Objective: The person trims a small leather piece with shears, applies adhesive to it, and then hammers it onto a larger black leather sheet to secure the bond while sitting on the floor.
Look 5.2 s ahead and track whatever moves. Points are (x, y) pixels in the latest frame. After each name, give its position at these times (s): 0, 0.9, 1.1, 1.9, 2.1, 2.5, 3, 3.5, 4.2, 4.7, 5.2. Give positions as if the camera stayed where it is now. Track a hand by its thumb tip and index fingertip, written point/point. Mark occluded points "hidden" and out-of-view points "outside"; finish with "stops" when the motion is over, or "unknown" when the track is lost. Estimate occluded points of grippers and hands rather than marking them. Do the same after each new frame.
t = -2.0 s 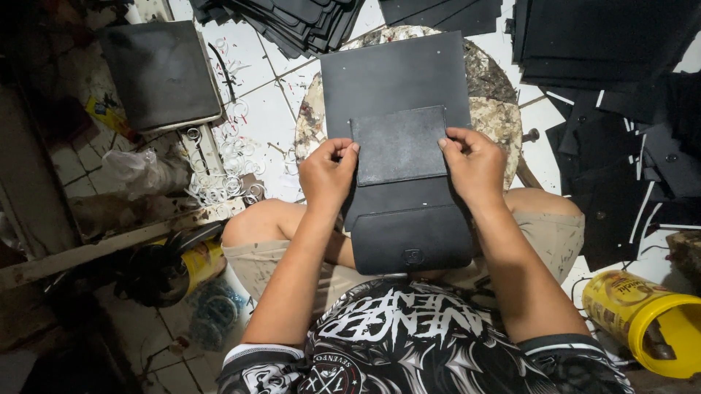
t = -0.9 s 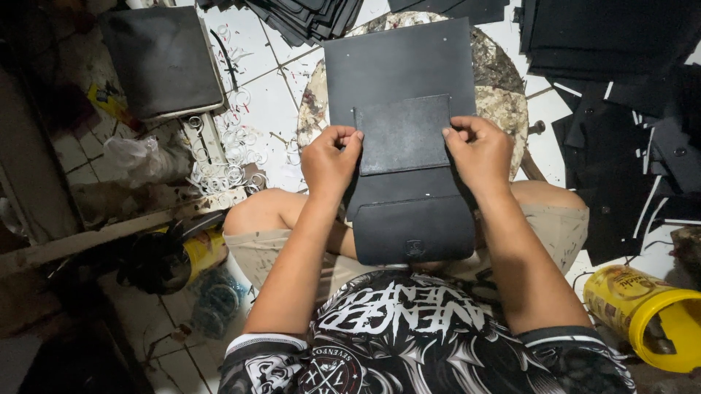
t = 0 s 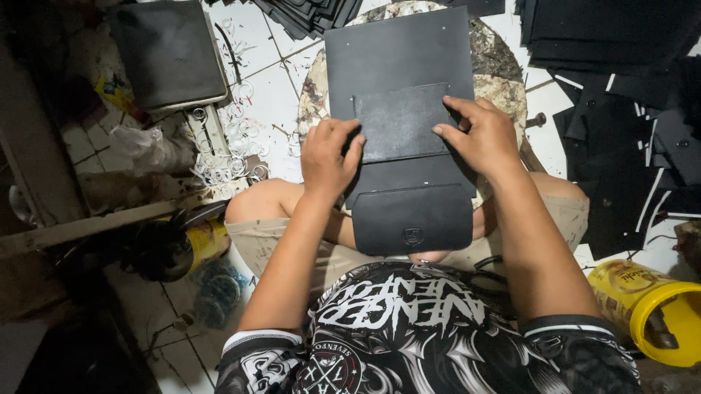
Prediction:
claw hammer with wooden handle: (531, 154) (531, 154) (531, 154) (531, 154) (531, 154) (531, 154) (531, 154) (533, 153) (588, 100) (476, 96) (442, 101)
left hand: (359, 137)/(357, 122) (358, 134)/(362, 112) (358, 134)/(362, 112) (359, 139)/(363, 111) (362, 141)/(372, 113) (364, 139)/(373, 114) (424, 171)/(398, 111) (441, 189)/(423, 117) (440, 185)/(420, 120) (438, 184)/(418, 120) (433, 179)/(410, 122)
right hand: (440, 130)/(446, 100) (441, 129)/(447, 99) (440, 130)/(447, 99) (438, 125)/(442, 104) (438, 125)/(441, 106) (436, 125)/(442, 103) (437, 124)/(443, 103) (528, 140)/(548, 140) (566, 116)/(583, 113) (462, 111)/(481, 112) (431, 117)/(457, 123)

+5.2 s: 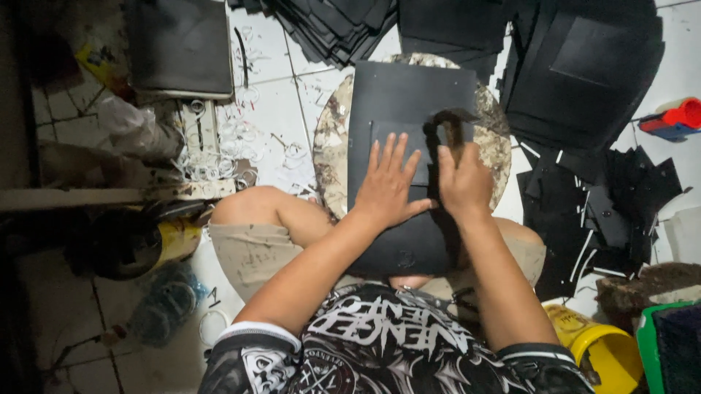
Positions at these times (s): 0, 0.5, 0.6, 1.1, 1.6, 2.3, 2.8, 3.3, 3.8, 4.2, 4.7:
large black leather sheet: (412, 164) (412, 164) (412, 164) (412, 164) (412, 164) (412, 164) (412, 164) (396, 171) (371, 178) (371, 172) (359, 176)
small black leather rectangle: (411, 153) (411, 153) (411, 153) (411, 153) (411, 153) (411, 153) (411, 153) (399, 149) (383, 158) (385, 156) (381, 165)
claw hammer with wooden handle: (453, 137) (438, 127) (425, 139) (405, 133) (396, 119) (452, 136) (546, 139) (490, 185) (494, 190) (499, 196) (499, 196)
left hand: (433, 204)/(419, 150) (422, 207)/(413, 151) (422, 212)/(411, 154) (421, 220)/(401, 160) (421, 219)/(407, 157) (428, 218)/(407, 154) (391, 198)/(385, 166) (357, 245)/(352, 237) (291, 226)/(300, 216) (327, 246)/(320, 234) (288, 229)/(286, 221)
right hand: (437, 150)/(456, 160) (426, 144)/(446, 152) (418, 148)/(439, 154) (397, 146)/(420, 153) (390, 140)/(412, 145) (444, 151)/(460, 160) (535, 144)/(532, 156) (485, 189)/(496, 188) (509, 148)/(520, 140) (439, 109)/(459, 89) (462, 135)/(460, 123)

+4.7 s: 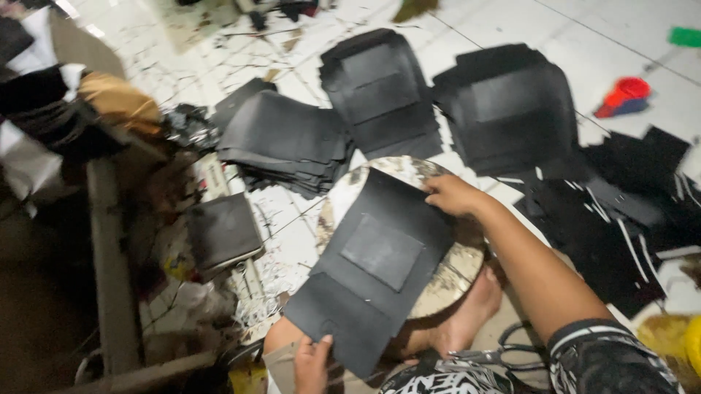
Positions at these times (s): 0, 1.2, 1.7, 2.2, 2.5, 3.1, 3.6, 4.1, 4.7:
large black leather sheet: (375, 268) (508, 102) stops
left hand: (327, 337)/(325, 332) (332, 222)/(316, 209) (286, 273)/(283, 284) (300, 283)/(296, 287) (301, 285)/(299, 287) (300, 283)/(297, 289) (313, 299)/(304, 295) stops
right hand: (427, 200)/(423, 192) (493, 169)/(497, 166) (332, 297)/(326, 283) outside/(250, 390) outside (281, 388)/(253, 383) (281, 390)/(248, 382) (288, 393)/(250, 385) (274, 393)/(261, 384)

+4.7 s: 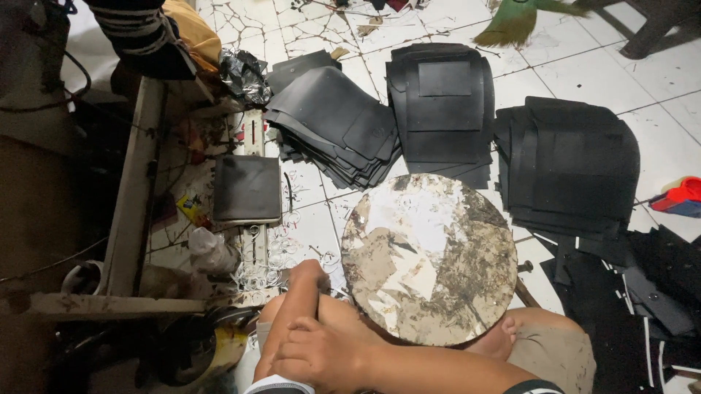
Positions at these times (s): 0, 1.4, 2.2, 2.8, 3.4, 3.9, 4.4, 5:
large black leather sheet: (334, 111) (337, 113) (332, 110) (423, 148) (416, 281) (421, 292) (417, 281) (417, 281)
left hand: (322, 289)/(318, 287) (355, 163)/(353, 163) (347, 147)/(351, 151) (375, 166)/(372, 176) (375, 349)/(380, 337) (373, 367)/(380, 354) (318, 318)/(308, 298) (317, 312)/(308, 292)
right hand: (292, 386)/(275, 370) (428, 267)/(445, 281) (427, 266)/(442, 277) (455, 254)/(450, 261) (471, 336)/(479, 307) (469, 349)/(477, 320) (535, 329)/(547, 313) (604, 351)/(614, 343)

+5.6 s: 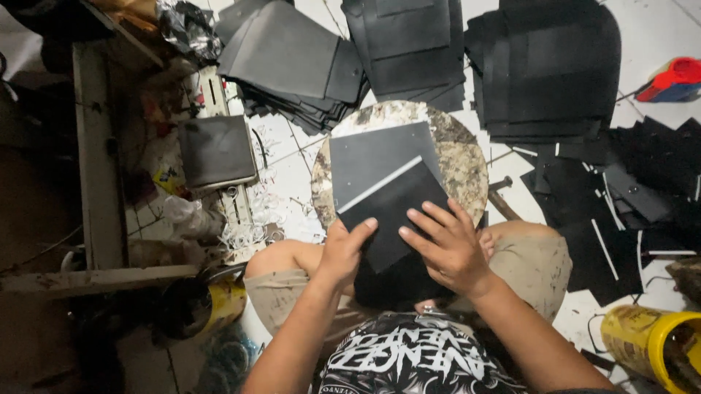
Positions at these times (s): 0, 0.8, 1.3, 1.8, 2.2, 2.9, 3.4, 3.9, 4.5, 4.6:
small black leather rectangle: (394, 213) (402, 249) (396, 281) (394, 281) (397, 280) (394, 266) (401, 264) (394, 270) (388, 276) (388, 277)
left hand: (375, 218)/(374, 226) (366, 252)/(362, 229) (396, 251)/(396, 252) (386, 258)/(390, 259) (353, 262)/(356, 265) (348, 249)/(361, 230) (401, 237)/(403, 240) (398, 238)/(399, 244) (396, 244)/(395, 248) (396, 245)/(395, 249)
right hand: (429, 243)/(407, 230) (428, 218)/(431, 214) (404, 243)/(408, 254) (401, 256)/(403, 261) (432, 245)/(434, 252) (430, 238)/(429, 234) (416, 239)/(413, 235) (412, 246)/(409, 244) (408, 251)/(405, 250) (409, 251)/(406, 251)

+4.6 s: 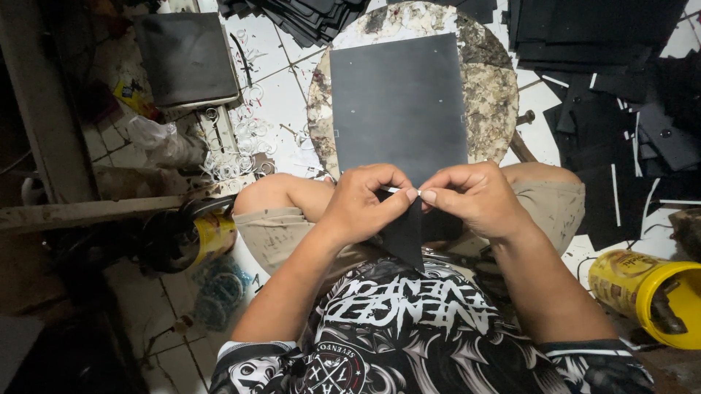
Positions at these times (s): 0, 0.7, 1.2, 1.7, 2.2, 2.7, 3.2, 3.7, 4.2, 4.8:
small black leather rectangle: (399, 224) (398, 227) (397, 229) (397, 229) (400, 215) (419, 190) (424, 191) (421, 185) (432, 190) (429, 190)
left hand: (412, 191)/(410, 195) (414, 198)/(411, 202) (414, 200)/(412, 204) (418, 200)/(414, 205) (421, 194)/(415, 181) (422, 190)/(424, 187) (418, 193)/(420, 192) (416, 193)/(419, 192) (422, 202)/(422, 200) (420, 197)/(421, 200)
right hand: (423, 196)/(420, 196) (425, 203)/(420, 203) (425, 203)/(421, 203) (424, 205)/(422, 205) (426, 198)/(423, 200) (426, 192)/(425, 193) (425, 194)/(422, 196) (427, 195)/(426, 197) (428, 200)/(428, 208) (431, 196)/(430, 201)

